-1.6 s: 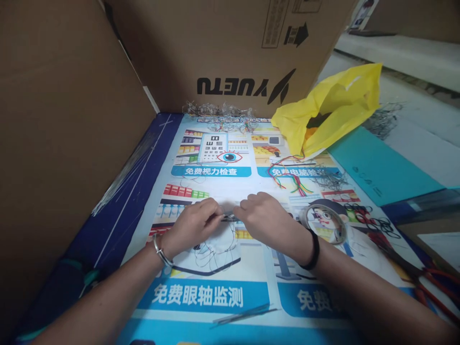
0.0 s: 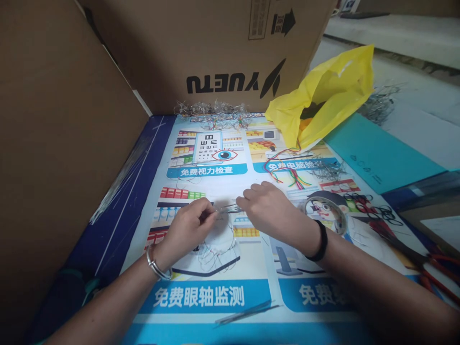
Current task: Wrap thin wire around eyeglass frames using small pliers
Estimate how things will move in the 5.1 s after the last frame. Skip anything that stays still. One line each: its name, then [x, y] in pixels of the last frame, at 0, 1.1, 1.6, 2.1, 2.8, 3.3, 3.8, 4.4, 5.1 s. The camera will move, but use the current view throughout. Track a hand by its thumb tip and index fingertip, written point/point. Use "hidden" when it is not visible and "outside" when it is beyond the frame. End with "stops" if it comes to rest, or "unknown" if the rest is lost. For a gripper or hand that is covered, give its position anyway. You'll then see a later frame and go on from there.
yellow-handled needle-nose pliers: [236, 208] [232, 220] stops
right hand: [248, 205]/[247, 210] [243, 217]/[244, 222] [243, 217]/[244, 223] [242, 218]/[243, 222] [243, 221]/[243, 224] [243, 216]/[244, 222] stops

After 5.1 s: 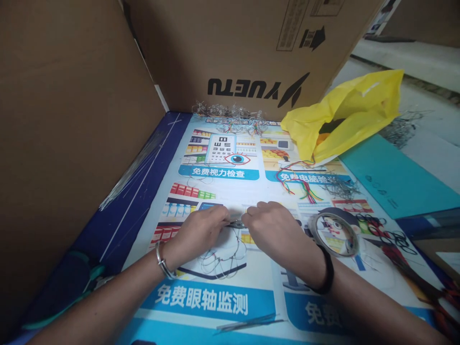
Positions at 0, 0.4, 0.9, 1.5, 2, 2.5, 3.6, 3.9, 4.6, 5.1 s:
yellow-handled needle-nose pliers: [241, 223] [241, 224] [241, 224] [250, 223] [240, 251] [245, 242] [248, 229] [250, 224] [251, 222] [254, 226]
ring-shaped looped wire frame: [224, 245] [225, 246] [224, 246] [223, 243] [226, 246] [230, 249] [234, 247] [234, 246] [241, 251] [240, 250]
left hand: [224, 220]/[226, 228] [223, 220]/[225, 226] [224, 220]/[225, 228] [217, 214]/[217, 217] [215, 219]/[220, 218] [219, 222]/[218, 229] [222, 229]/[230, 230] [221, 229]/[230, 229] [232, 231]/[235, 231] [232, 232]/[231, 233]
right hand: [252, 222]/[253, 229] [252, 224]/[252, 230] [252, 222]/[254, 230] [259, 227]/[258, 231] [248, 252]/[245, 252] [252, 241]/[244, 241] [254, 233]/[237, 220] [250, 227]/[240, 225] [246, 226]/[245, 232] [256, 233]/[252, 231]

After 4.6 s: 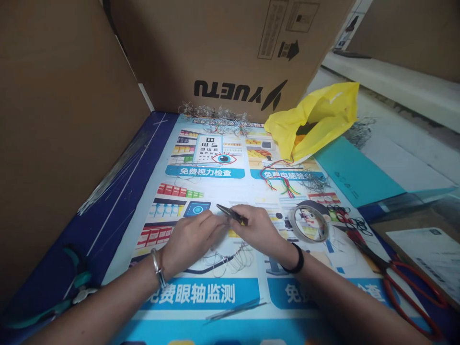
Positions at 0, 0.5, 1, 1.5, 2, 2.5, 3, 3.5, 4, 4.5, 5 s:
yellow-handled needle-nose pliers: [237, 217] [241, 220] [236, 223] [233, 225] [234, 223] [243, 225] [237, 228] stops
right hand: [233, 221]/[232, 226] [242, 226]/[238, 225] [236, 227]/[238, 233] [234, 229]/[234, 233] [231, 228]/[234, 233] [245, 228]/[243, 226] [250, 228]/[246, 231] stops

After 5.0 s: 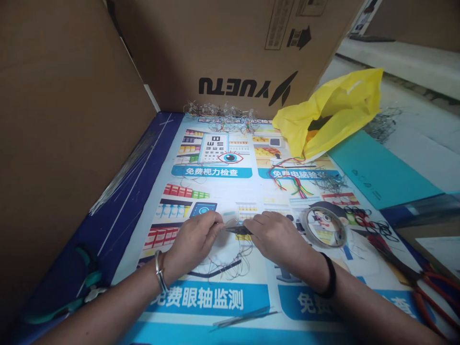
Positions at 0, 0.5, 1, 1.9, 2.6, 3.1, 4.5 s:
yellow-handled needle-nose pliers: [244, 230] [244, 230] [244, 232] [245, 234] [247, 233] [246, 234] [248, 239]
left hand: [221, 224]/[222, 227] [221, 225]/[222, 229] [223, 230]/[223, 233] [225, 234]/[225, 237] [226, 234]/[226, 237] [227, 235]/[225, 237] [226, 241]/[232, 244]

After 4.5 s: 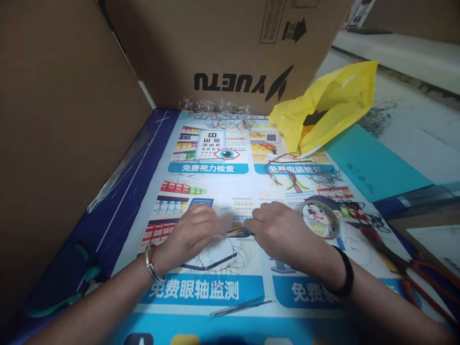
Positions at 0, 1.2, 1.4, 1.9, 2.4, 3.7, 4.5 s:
yellow-handled needle-nose pliers: [244, 233] [250, 208] [251, 207] [256, 209] stops
ring-shaped looped wire frame: [218, 249] [217, 243] [216, 244] [216, 247] [216, 249] [222, 246] [219, 240]
left hand: [221, 235]/[227, 237] [222, 222]/[225, 214] [215, 217]/[221, 205] [211, 260]/[216, 230] [211, 264]/[211, 230] [218, 276]/[229, 251] [204, 268]/[216, 269]
right hand: [255, 228]/[250, 232] [249, 215]/[249, 203] [249, 211]/[246, 199] [224, 247]/[216, 227] [226, 246]/[219, 228] [244, 236]/[243, 235] [241, 254]/[243, 256]

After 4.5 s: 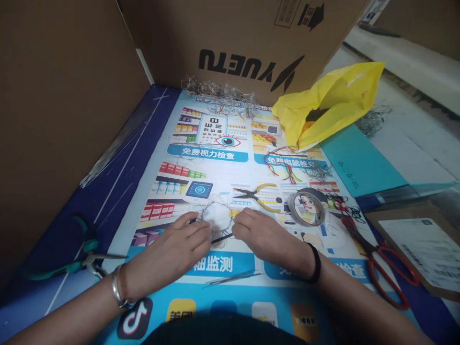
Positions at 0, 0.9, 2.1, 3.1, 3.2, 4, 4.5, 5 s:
left hand: [203, 244]/[213, 246] [204, 231]/[211, 233] [217, 220]/[213, 225] [211, 225]/[217, 227] [211, 228]/[218, 228] [180, 216]/[180, 219] [190, 219]/[185, 227] [182, 218]/[183, 224]
right hand: [237, 234]/[238, 236] [244, 224]/[241, 226] [232, 226]/[236, 231] [233, 224]/[236, 225] [234, 224]/[236, 226] [226, 235]/[222, 231] [223, 238]/[220, 239] [224, 238]/[221, 242]

